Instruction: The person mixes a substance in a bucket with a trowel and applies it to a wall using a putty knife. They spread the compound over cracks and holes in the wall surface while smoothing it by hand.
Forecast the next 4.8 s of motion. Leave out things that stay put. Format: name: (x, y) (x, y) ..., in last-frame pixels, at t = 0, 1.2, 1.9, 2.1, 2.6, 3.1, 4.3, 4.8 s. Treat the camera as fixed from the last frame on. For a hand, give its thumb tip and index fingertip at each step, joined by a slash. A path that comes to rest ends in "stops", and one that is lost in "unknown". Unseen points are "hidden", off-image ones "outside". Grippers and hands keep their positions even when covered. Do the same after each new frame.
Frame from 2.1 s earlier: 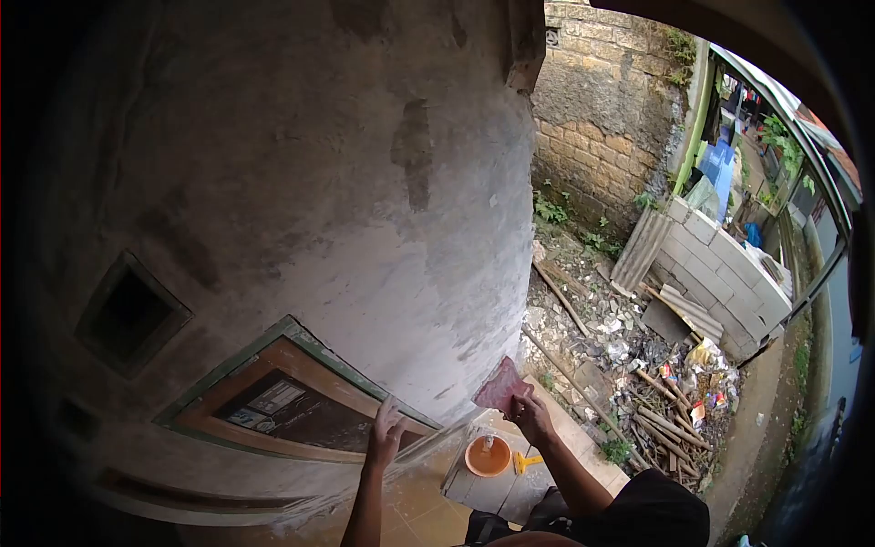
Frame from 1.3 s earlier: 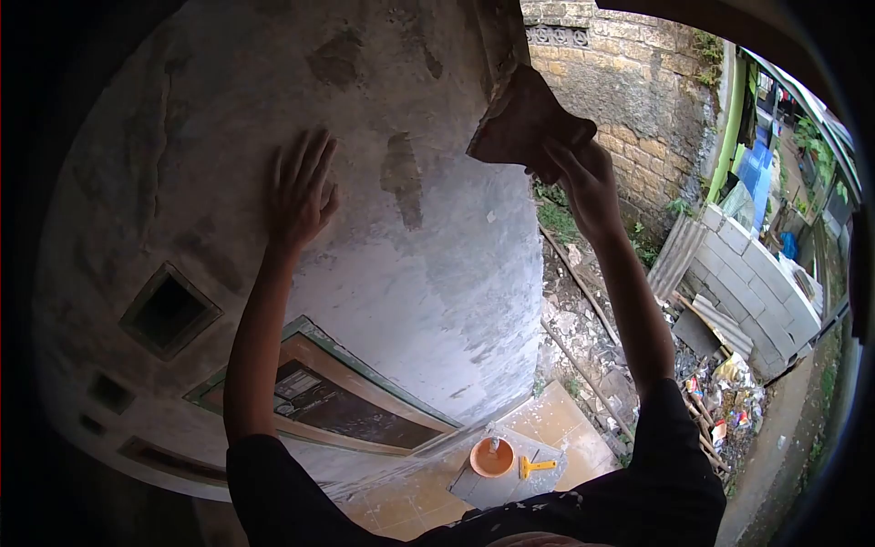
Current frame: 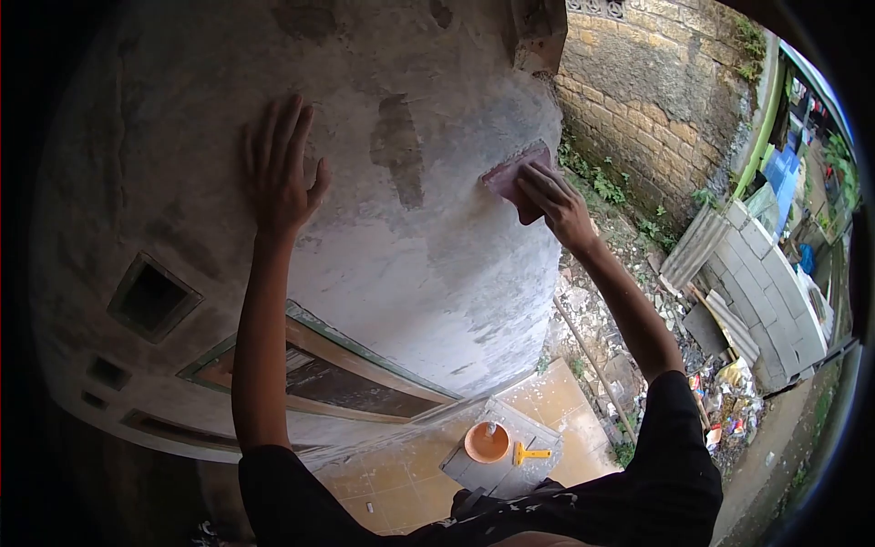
reddish-brown wide putty knife: (518, 178) (542, 260) (493, 177) (499, 279) (445, 242) (435, 141) (383, 41) (448, 32)
right hand: (541, 203)/(521, 177) (559, 267)/(544, 255) (516, 202)/(492, 179) (516, 284)/(498, 275) (459, 246)/(456, 241) (460, 156)/(454, 139) (415, 66)/(393, 53) (486, 51)/(454, 28)

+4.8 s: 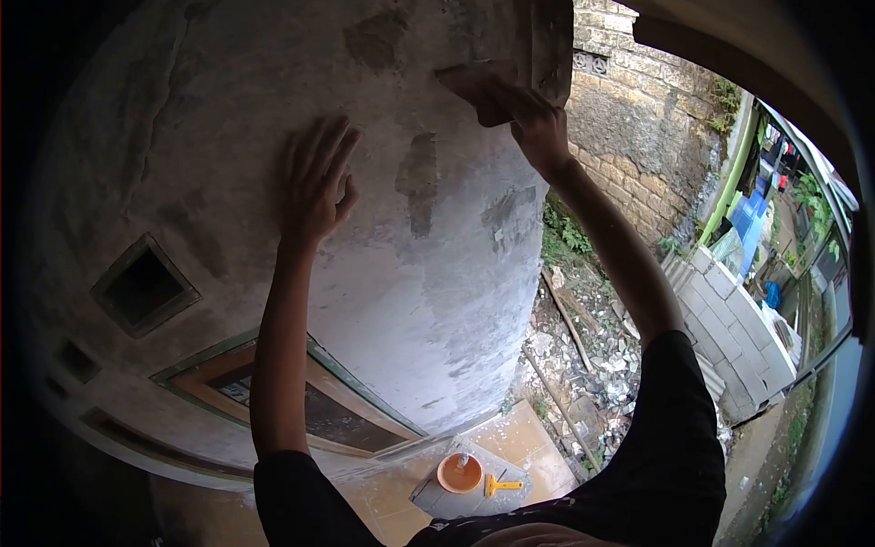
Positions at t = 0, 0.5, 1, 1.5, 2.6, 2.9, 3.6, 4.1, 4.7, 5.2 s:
reddish-brown wide putty knife: (480, 86) (557, 163) (526, 127) (486, 145) (535, 175) (526, 150) (534, 166) (549, 133) (427, 165) (580, 162)
right hand: (507, 106)/(488, 84) (578, 172)/(569, 189) (542, 154)/(541, 134) (504, 174)/(495, 140) (556, 195)/(544, 168) (538, 180)/(533, 145) (560, 170)/(550, 161) (576, 143)/(571, 134) (452, 179)/(449, 169) (589, 166)/(591, 175)

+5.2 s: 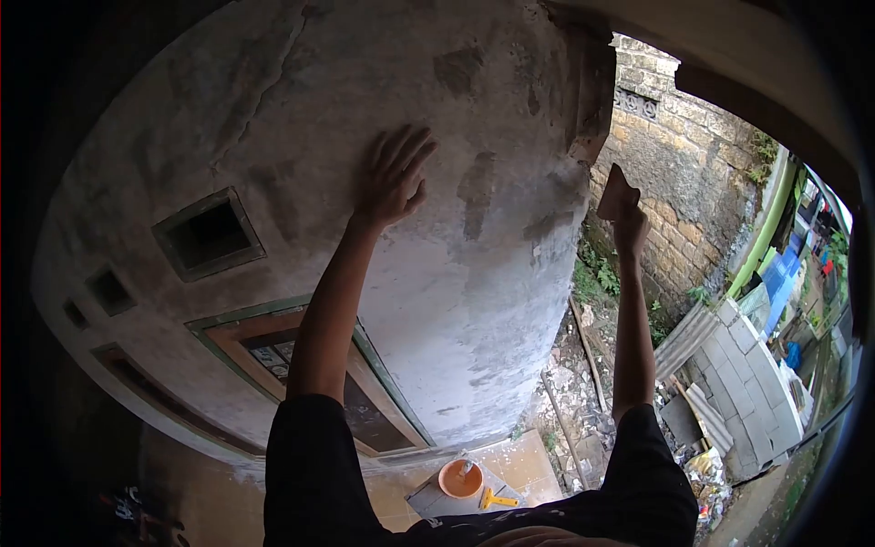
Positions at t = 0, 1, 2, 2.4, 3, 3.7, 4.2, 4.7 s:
reddish-brown wide putty knife: (614, 194) (438, 205) (277, 78) (528, 5) (479, 425) (459, 476) stops
left hand: (421, 179)/(435, 143) (341, 166)/(330, 122) (337, 169)/(328, 125) (337, 165)/(331, 122) (392, 386)/(393, 382) (440, 494)/(435, 491) stops
right hand: (621, 198)/(622, 207) (462, 190)/(444, 185) (255, 74)/(268, 58) outside (488, 421)/(486, 429) (465, 481)/(468, 483) stops

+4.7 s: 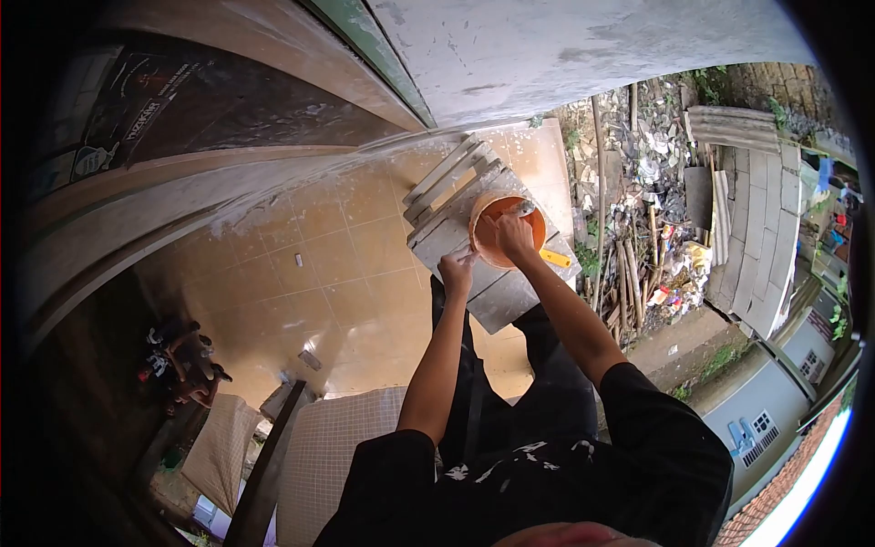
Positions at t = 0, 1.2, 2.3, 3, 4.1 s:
reddish-brown wide putty knife: (495, 226) (720, 228) hidden hidden hidden
left hand: (478, 253)/(469, 244) (367, 287)/(373, 262) unknown
right hand: (499, 225)/(501, 228) (744, 258)/(728, 235) unknown

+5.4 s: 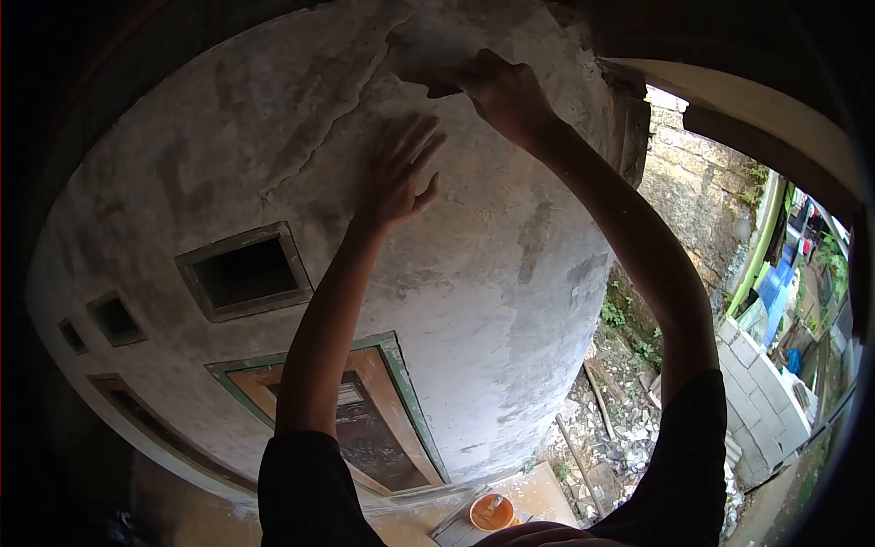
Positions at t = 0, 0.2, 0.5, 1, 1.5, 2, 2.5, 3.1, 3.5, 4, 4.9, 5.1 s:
reddish-brown wide putty knife: (432, 79) (429, 30) (388, 75) (397, 55) (394, 26) (246, 270) (402, 45) (409, 27) (452, 29) (374, 38) (407, 23) (411, 25)
left hand: (435, 170)/(443, 130) (433, 171)/(443, 133) (417, 190)/(430, 177) (285, 266)/(272, 258) (309, 240)/(306, 237) (316, 265)/(295, 230) (333, 283)/(309, 231) stops
right hand: (472, 79)/(437, 67) (464, 38)/(431, 20) (421, 81)/(387, 70) (429, 47)/(382, 41) (402, 30)/(382, 13) (262, 281)/(257, 269) (445, 58)/(397, 40) (425, 30)/(407, 20) (477, 41)/(461, 28) (386, 51)/(374, 42) (413, 5)/(421, 8) (419, 11)/(430, 14)

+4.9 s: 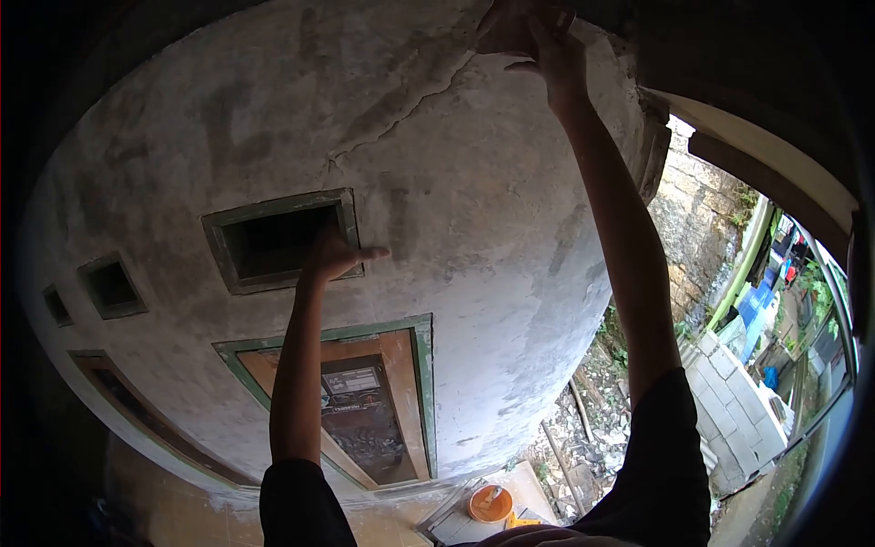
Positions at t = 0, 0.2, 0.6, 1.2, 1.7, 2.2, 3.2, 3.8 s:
reddish-brown wide putty knife: (515, 27) (506, 28) (507, 38) (466, 55) (415, 82) (353, 204) (354, 45) (378, 152)
right hand: (531, 16)/(526, 18) (521, 20)/(520, 22) (523, 34)/(523, 53) (539, 20)/(538, 16) (422, 89)/(403, 71) (357, 221)/(368, 208) (392, 53)/(357, 32) (403, 158)/(372, 146)

